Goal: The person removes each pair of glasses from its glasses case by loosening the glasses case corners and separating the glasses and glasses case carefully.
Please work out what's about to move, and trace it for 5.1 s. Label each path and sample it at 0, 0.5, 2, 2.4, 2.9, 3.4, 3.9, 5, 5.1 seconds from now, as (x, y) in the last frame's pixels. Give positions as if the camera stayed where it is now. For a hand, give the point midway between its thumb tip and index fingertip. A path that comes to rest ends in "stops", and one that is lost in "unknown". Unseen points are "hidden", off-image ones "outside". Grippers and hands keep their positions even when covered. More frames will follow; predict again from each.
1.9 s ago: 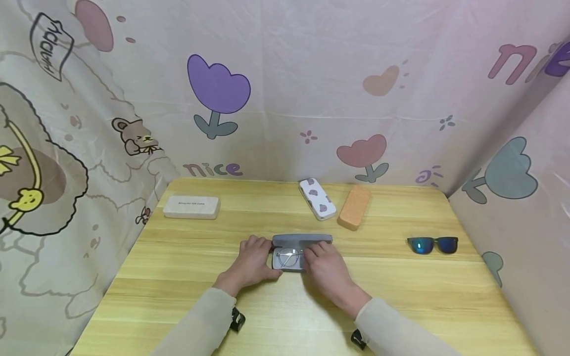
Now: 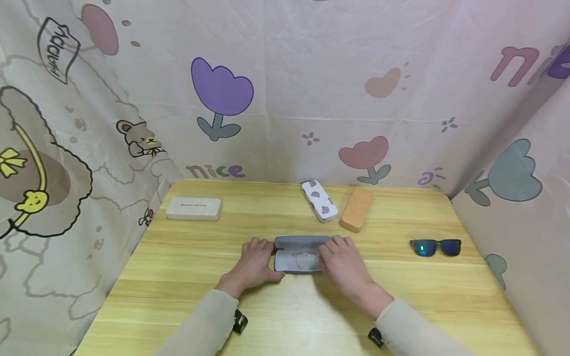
clear wire-frame glasses: (317, 259) (353, 256) (437, 267) (439, 267) (444, 266) stops
right hand: (316, 259) (351, 256) (437, 260) (442, 259) (386, 244) (326, 238) (311, 242) (312, 249) (312, 250)

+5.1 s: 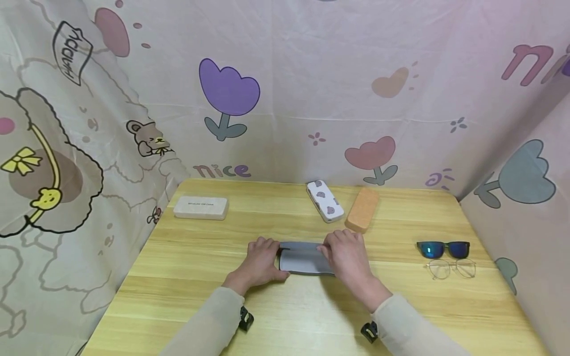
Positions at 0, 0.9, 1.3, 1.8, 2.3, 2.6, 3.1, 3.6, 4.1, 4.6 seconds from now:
blue-gray glasses case: (308, 257) (309, 259) (308, 259) (304, 257) (300, 250) (298, 249) (288, 243) (281, 236) (269, 229) (257, 217)
left hand: (279, 263) (280, 264) (280, 263) (277, 259) (270, 251) (288, 260) (296, 263) (288, 254) (277, 244) (264, 228)
right hand: (317, 250) (317, 254) (317, 260) (316, 265) (311, 269) (310, 269) (304, 265) (302, 260) stops

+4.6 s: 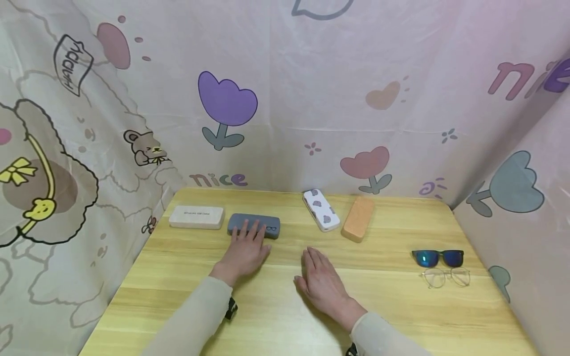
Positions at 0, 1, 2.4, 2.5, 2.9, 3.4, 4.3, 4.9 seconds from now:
white bear-patterned glasses case: (321, 210) (321, 210) (318, 220) (317, 222) (313, 228) (310, 236) (309, 250) (307, 261)
right hand: (296, 266) (316, 229) (309, 239) (307, 242) (300, 252) (297, 262) (319, 247) (321, 273)

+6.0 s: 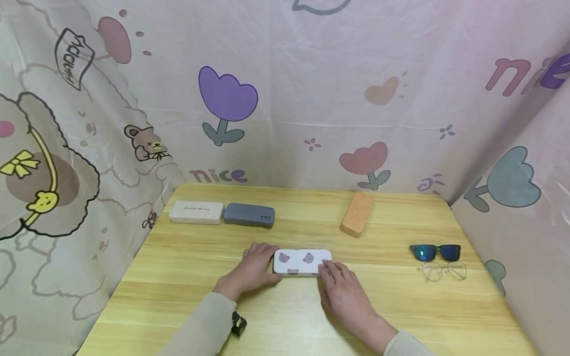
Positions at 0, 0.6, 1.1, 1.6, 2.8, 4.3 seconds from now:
right hand: (316, 281) (314, 280) (303, 272) stops

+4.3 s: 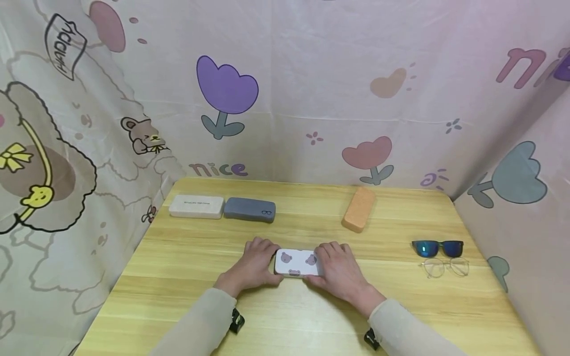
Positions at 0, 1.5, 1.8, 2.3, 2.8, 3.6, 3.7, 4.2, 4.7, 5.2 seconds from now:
black sunglasses: hidden hidden (304, 265) (304, 265) (304, 265) (304, 262) (304, 264) (305, 265) (312, 265) (342, 264)
right hand: (305, 268) (306, 264) (306, 260) (311, 247) (317, 253) (305, 263) (305, 264) (304, 265) (311, 269) (341, 267)

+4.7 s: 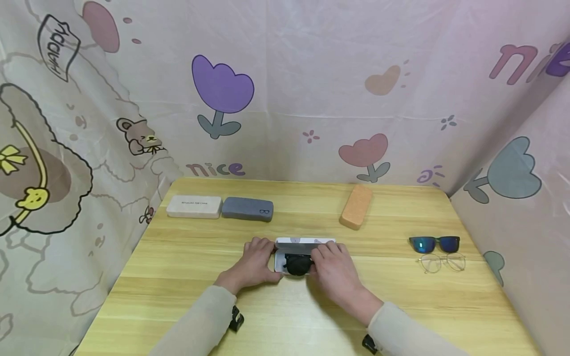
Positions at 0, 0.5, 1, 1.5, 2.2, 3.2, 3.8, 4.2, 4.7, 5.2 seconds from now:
black sunglasses: (310, 263) (339, 261) (374, 247) (381, 241) stops
right hand: (309, 267) (339, 265) (373, 249) (380, 242) (383, 240) (319, 240) (313, 248) (312, 250) stops

